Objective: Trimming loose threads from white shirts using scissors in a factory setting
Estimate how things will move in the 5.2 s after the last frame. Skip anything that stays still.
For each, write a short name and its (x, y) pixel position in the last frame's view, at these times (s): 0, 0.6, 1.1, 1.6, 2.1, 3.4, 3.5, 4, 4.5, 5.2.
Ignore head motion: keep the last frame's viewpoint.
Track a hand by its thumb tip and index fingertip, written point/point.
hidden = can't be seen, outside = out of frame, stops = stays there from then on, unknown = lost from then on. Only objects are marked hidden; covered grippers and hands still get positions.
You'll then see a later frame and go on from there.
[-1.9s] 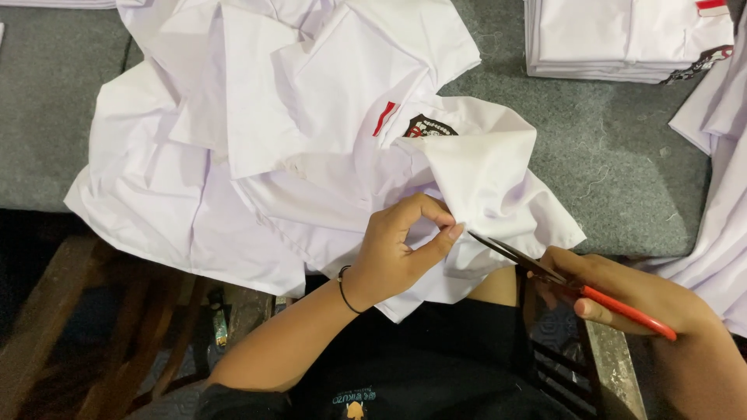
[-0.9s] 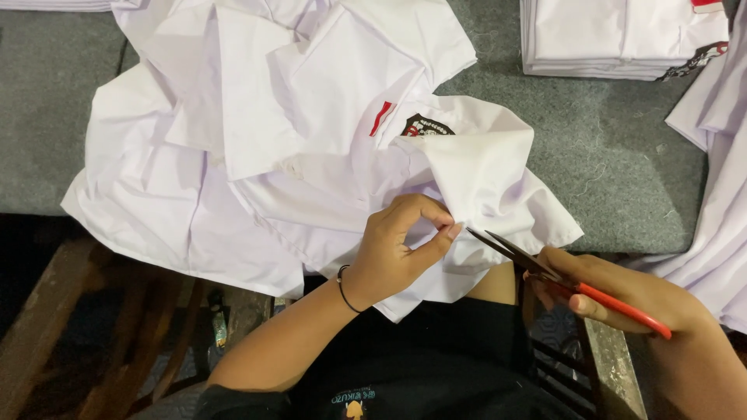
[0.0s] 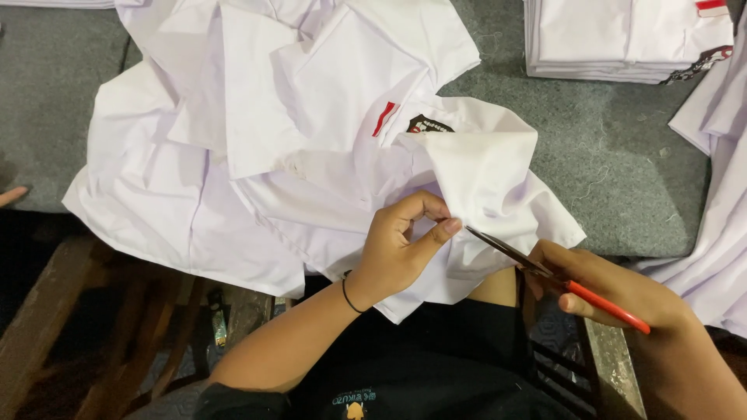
red-handled scissors: (556, 278) (565, 278) (563, 274) (555, 273) (553, 270) (559, 275) (556, 274) (583, 243) (540, 231) (514, 228)
left hand: (456, 222)/(453, 222) (459, 226)/(456, 228) (457, 233)/(461, 230) (456, 229)/(461, 229) (459, 233)/(453, 219) (449, 223)/(462, 208) (442, 221)/(459, 210) (447, 226)/(444, 210) (460, 223)/(467, 223) (461, 226)/(473, 202)
right hand: (566, 304)/(537, 292) (568, 308)/(559, 290) (581, 308)/(555, 285) (582, 301)/(540, 285) (588, 298)/(528, 282) (608, 309)/(526, 243) (603, 309)/(526, 246) (540, 256)/(558, 222) (480, 236)/(514, 212) (467, 233)/(504, 211)

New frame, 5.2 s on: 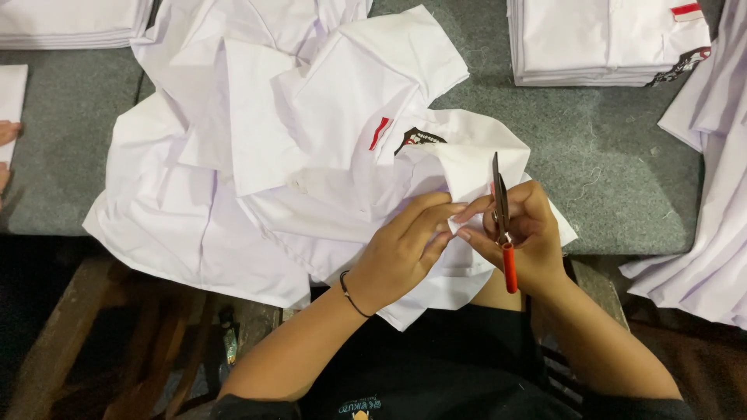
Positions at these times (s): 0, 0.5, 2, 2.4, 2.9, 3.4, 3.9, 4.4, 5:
red-handled scissors: (504, 228) (508, 231) (553, 212) (551, 214) (555, 212) (541, 216) (538, 221) stops
left hand: (452, 228)/(462, 205) (449, 225)/(460, 200) (444, 229)/(445, 181) (446, 232)/(448, 181) (443, 231)/(446, 181) (442, 232)/(445, 182) (437, 233)/(447, 184) stops
right hand: (460, 235)/(494, 212) (463, 226)/(499, 208) (563, 198)/(574, 193) (554, 197)/(568, 196) (572, 193)/(579, 198) (558, 200)/(559, 201) (544, 203)/(556, 214) (545, 209)/(552, 211) (538, 210)/(559, 210)

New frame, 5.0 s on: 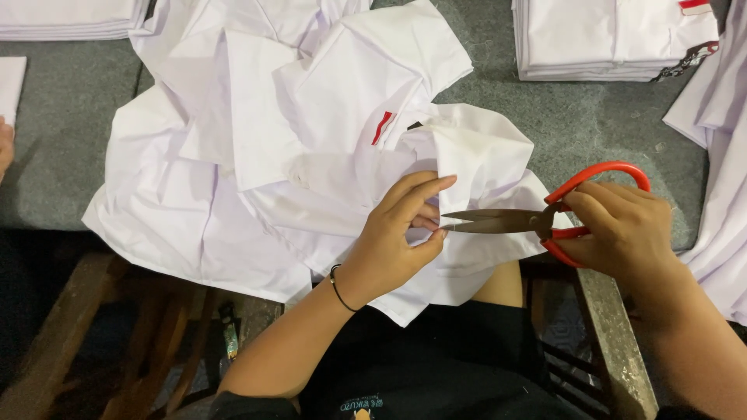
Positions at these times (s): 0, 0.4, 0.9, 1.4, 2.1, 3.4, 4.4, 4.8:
red-handled scissors: (546, 220) (535, 221) (537, 221) (561, 215) (624, 160) (622, 146) stops
white shirt with badge: (390, 170) (390, 170) (389, 171) (392, 169) (408, 171) (405, 169) (461, 187) (459, 197)
left hand: (442, 233)/(453, 183) (443, 233)/(456, 185) (446, 235)/(452, 183) (442, 229)/(453, 178) (457, 231)/(464, 185) (469, 239)/(458, 185) (437, 202)/(415, 139) (365, 159)/(377, 155)
right hand: (543, 206)/(563, 206) (540, 210)/(547, 204) (542, 207)/(554, 214) (542, 219)/(574, 195) (596, 171)/(625, 155) (474, 244)/(484, 227) (727, 178)/(699, 187) (734, 159)/(707, 179)

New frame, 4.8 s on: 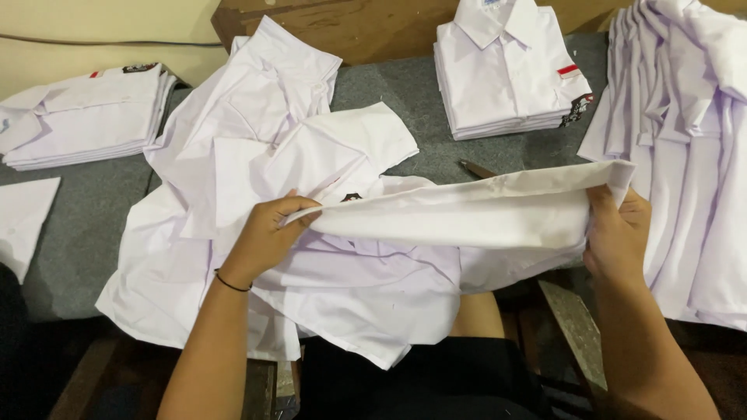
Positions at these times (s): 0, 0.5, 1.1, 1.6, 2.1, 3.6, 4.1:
left hand: (317, 214)/(327, 210) (320, 246)/(313, 245) (294, 233)/(285, 244) (268, 228)/(262, 240) (256, 245)/(265, 251) (418, 219)/(420, 217) (402, 207)/(407, 208)
right hand: (594, 174)/(586, 193) (591, 175)/(593, 196) (606, 190)/(606, 210) (608, 188)/(616, 211) (580, 190)/(608, 216) (460, 215)/(458, 211) (469, 211)/(467, 209)

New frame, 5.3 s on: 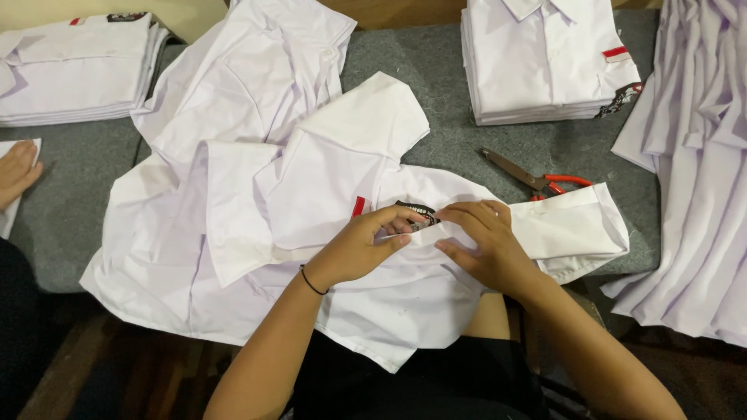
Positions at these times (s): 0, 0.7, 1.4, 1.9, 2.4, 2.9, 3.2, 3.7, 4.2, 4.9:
red-handled scissors: (539, 183) (539, 183) (539, 183) (539, 183) (539, 183) (539, 183) (539, 183) (539, 183) (539, 183) (586, 222)
white shirt with badge: (397, 224) (393, 221) (394, 230) (404, 226) (395, 222) (389, 239) stops
left hand: (411, 236)/(424, 217) (406, 245)/(422, 225) (333, 225)/(338, 214) (303, 209)/(295, 176) (180, 199)/(193, 207) (223, 168)/(234, 166) (118, 164)/(113, 145) (316, 250)/(315, 229) (325, 198)/(327, 186) (308, 195)/(320, 197)
right hand: (440, 242)/(440, 217) (416, 255)/(417, 244) (484, 209)/(480, 187) (536, 118)/(552, 124) (582, 116)/(580, 112) (516, 158)/(529, 159) (489, 160)/(492, 138) (419, 236)/(408, 204) (574, 188)/(577, 169) (595, 192)/(583, 186)

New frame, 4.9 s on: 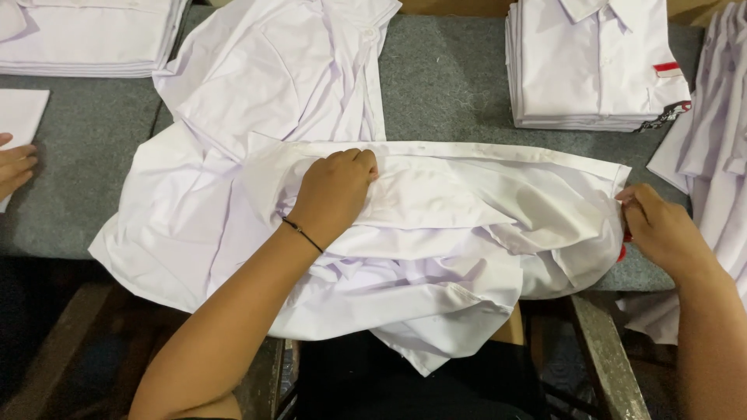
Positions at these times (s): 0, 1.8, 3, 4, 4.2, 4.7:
red-handled scissors: (624, 237) (669, 241) (438, 208) (510, 222) (507, 225) (506, 233)
left hand: (346, 182)/(359, 186) (362, 175)/(360, 178) (359, 170)/(357, 177) (407, 230)/(410, 226) (411, 234)/(410, 232) (412, 217)/(411, 214)
right hand: (637, 207)/(622, 201) (606, 291)/(636, 233) (443, 248)/(461, 209) (505, 266)/(520, 227) (503, 272)/(517, 232) (495, 279)/(513, 238)

